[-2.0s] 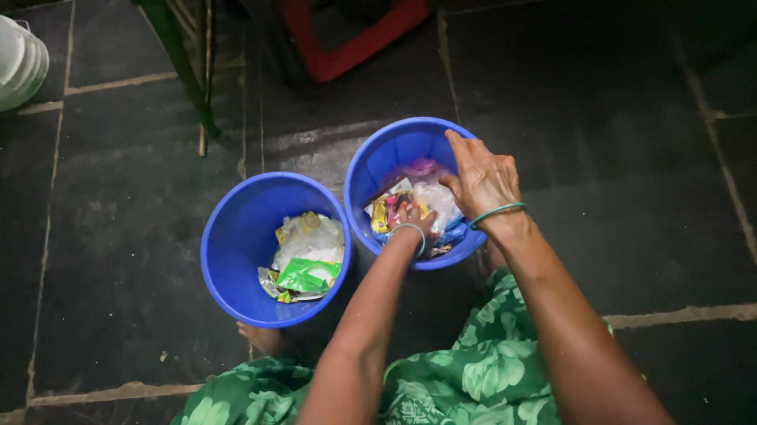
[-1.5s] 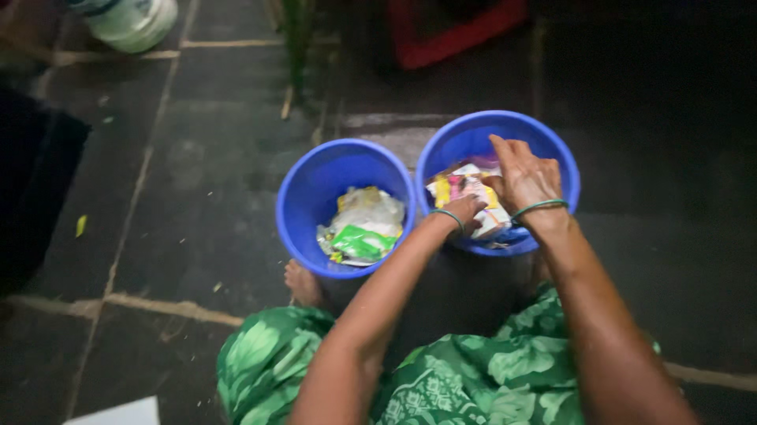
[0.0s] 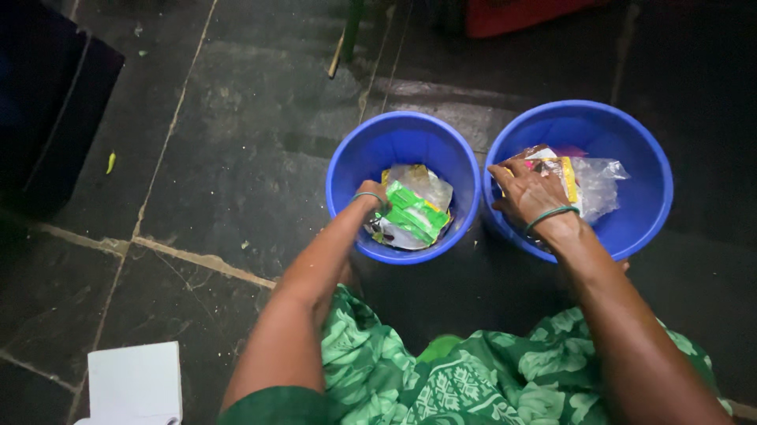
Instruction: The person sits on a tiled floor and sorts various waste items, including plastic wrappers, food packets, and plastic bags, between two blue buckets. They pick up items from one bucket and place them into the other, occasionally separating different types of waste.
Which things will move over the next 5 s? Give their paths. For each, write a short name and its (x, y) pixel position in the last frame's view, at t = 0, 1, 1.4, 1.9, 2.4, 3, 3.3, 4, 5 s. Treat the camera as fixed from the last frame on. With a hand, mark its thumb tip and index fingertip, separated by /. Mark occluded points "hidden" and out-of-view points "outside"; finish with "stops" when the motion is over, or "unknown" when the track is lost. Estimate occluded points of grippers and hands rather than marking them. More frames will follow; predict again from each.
bright green sachet with white patch: (414, 214) (500, 139) (607, 170) (556, 141) stops
crumpled clear plastic bag: (426, 187) (404, 193) (425, 199) (465, 155) (547, 181) (552, 178) (528, 184) (528, 184) hidden
translucent white plastic bag: hidden hidden hidden (415, 217) (415, 217) (415, 217) (415, 217) (418, 216) (557, 185)
left hand: (390, 210)/(381, 201) (387, 186)/(386, 185) (412, 172)/(411, 172) (435, 181)/(441, 153) (416, 158)/(418, 137) (400, 145)/(403, 124) (386, 142)/(389, 124) (384, 130)/(385, 111) (396, 140)/(399, 124)
right hand: (494, 205)/(490, 167) (539, 151)/(541, 138) (524, 181)/(570, 109) (494, 165)/(486, 138) (522, 214)/(532, 176) (542, 217)/(553, 185) (507, 170)/(498, 145) (430, 184)/(424, 178) (624, 162)/(639, 130)

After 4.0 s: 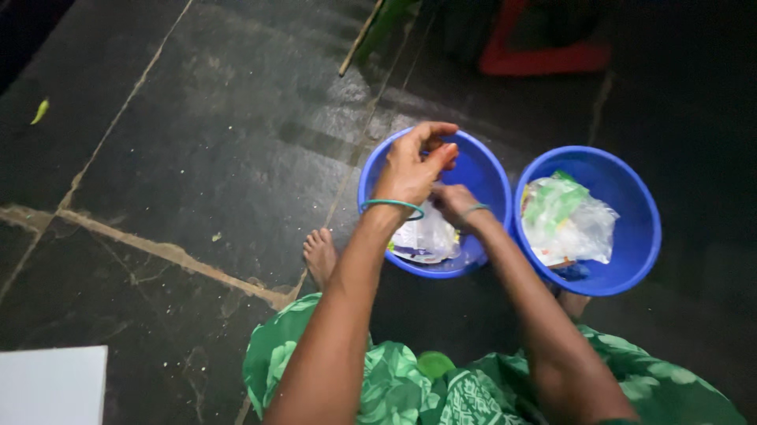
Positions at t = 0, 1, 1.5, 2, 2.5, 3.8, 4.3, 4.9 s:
translucent white plastic bag: (423, 231) (579, 229) (579, 229) (579, 229) (579, 229) (579, 229) (579, 229) hidden
yellow Hungama snack packet: hidden (434, 232) (419, 238) (484, 219) (563, 195) (567, 215) (581, 214) (581, 214)
black and orange Evita packet: hidden hidden hidden (435, 234) (435, 234) (435, 234) (424, 244) (563, 198)
left hand: (454, 147)/(456, 128) (462, 159)/(464, 143) (471, 155)/(471, 140) (458, 156)/(461, 140) (458, 159)/(459, 146) (475, 172)/(474, 157) (466, 163)/(463, 149) (458, 160)/(457, 147)
right hand: (433, 202)/(426, 194) (615, 217)/(634, 194) (428, 172)/(415, 174) (423, 198)/(412, 190) (588, 211)/(590, 203) (550, 225)/(557, 201) (392, 199)/(391, 193) (592, 210)/(590, 194)

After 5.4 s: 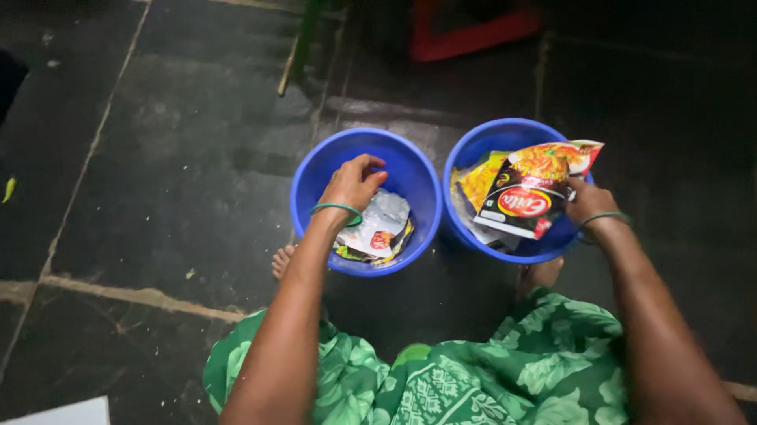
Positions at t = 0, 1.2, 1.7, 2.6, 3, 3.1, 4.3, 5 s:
black and orange Evita packet: (531, 189) (521, 191) (521, 218) stops
white packet with green border: hidden hidden (429, 150) (501, 178) stops
pale silver pouch with red picture: (378, 224) (378, 224) (378, 224) (378, 224) (381, 215) (382, 216) (423, 184) (432, 170)
small pink wrapper: hidden hidden hidden hidden hidden hidden (441, 208) (524, 174)
left hand: (382, 175)/(379, 165) (361, 222)/(346, 208) (374, 162)/(381, 166) (356, 210)/(347, 199) (367, 214)/(345, 197) (366, 212)/(352, 200) (361, 181)/(363, 168) (387, 171)/(388, 157)
right hand: (568, 202)/(567, 178) (532, 197)/(519, 178) (538, 197)/(537, 169) (542, 201)/(534, 173) (532, 203)/(522, 175) (529, 205)/(518, 175) (448, 197)/(434, 179) (525, 168)/(528, 155)

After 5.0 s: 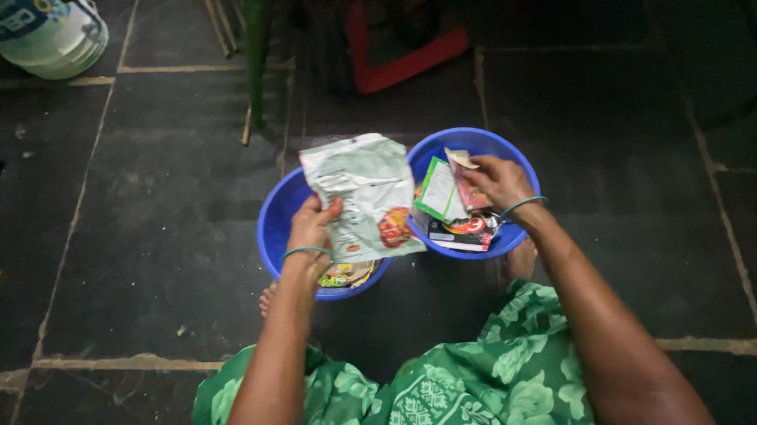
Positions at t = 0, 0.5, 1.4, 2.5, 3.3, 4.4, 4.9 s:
pale silver pouch with red picture: (362, 197) (446, 170) (503, 172) stops
lime green snack bag: hidden hidden (350, 263) (368, 189) (481, 175) (478, 194) (462, 208)
yellow Hungama snack packet: hidden hidden hidden hidden hidden (353, 255) (382, 255)
left hand: (342, 200)/(342, 187) (374, 193)/(371, 183) (329, 184)/(329, 175) (335, 175)/(325, 165) (338, 178)/(333, 168) (344, 173)/(338, 164) (338, 170)/(332, 160)
right hand: (467, 175)/(470, 162) (476, 172)/(474, 162) (373, 253)/(369, 239) (436, 187)/(428, 167) (499, 205)/(487, 204) (507, 227)/(494, 201) (405, 247)/(399, 245)

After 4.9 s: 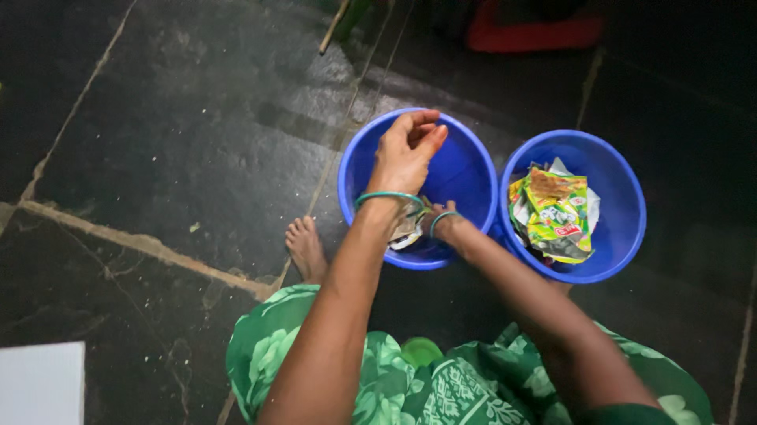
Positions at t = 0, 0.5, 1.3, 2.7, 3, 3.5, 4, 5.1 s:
yellow Hungama snack packet: (407, 228) (508, 189) (567, 191) stops
clear bottle with yellow label: (401, 226) (401, 226) (370, 199) (647, 174) (690, 195) (599, 197) stops
left hand: (442, 131)/(433, 115) (425, 124)/(421, 110) (455, 132)/(447, 115) (402, 152)/(388, 139) (365, 206)/(363, 198) (363, 234)/(360, 220) (348, 235)/(345, 219) (460, 151)/(445, 153)
right hand: (426, 226)/(419, 221) (567, 195)/(559, 180) (401, 195)/(398, 181) (698, 169)/(665, 154) (731, 195)/(736, 180) (628, 202)/(690, 172) (620, 211)/(673, 169) (598, 233)/(630, 185)

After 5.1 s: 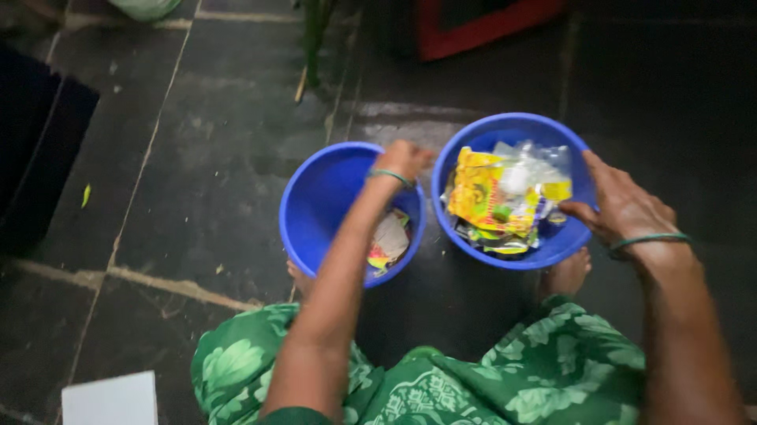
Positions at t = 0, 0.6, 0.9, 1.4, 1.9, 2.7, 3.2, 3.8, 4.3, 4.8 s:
Fizz bottle with black label: hidden (395, 228) (388, 215) (424, 167) (499, 193) stops
green and red packet with beige paper scrap: (388, 242) (388, 242) (388, 242) (388, 242) (388, 242) (398, 244) (398, 238) (362, 201) (410, 205) (396, 179)
red, yellow and blue Taka Tak packet: hidden hidden hidden hidden hidden hidden hidden (389, 157) (430, 142) (539, 127)
left hand: (428, 159)/(418, 164) (399, 205)/(391, 201) (389, 214)/(382, 208) (419, 168)/(417, 170) (411, 180)/(401, 173) (413, 217)/(415, 210) (395, 206)/(393, 207) (341, 173)/(346, 168) (378, 184)/(384, 175) (367, 176)/(371, 164)
right hand: (563, 212)/(592, 152) (554, 214)/(577, 164) (547, 208)/(558, 160) (535, 193)/(554, 141) (535, 201)/(552, 153) (538, 217)/(545, 173) (524, 213)/(529, 167) (458, 183)/(470, 143) (464, 170)/(457, 161) (593, 138)/(596, 129)

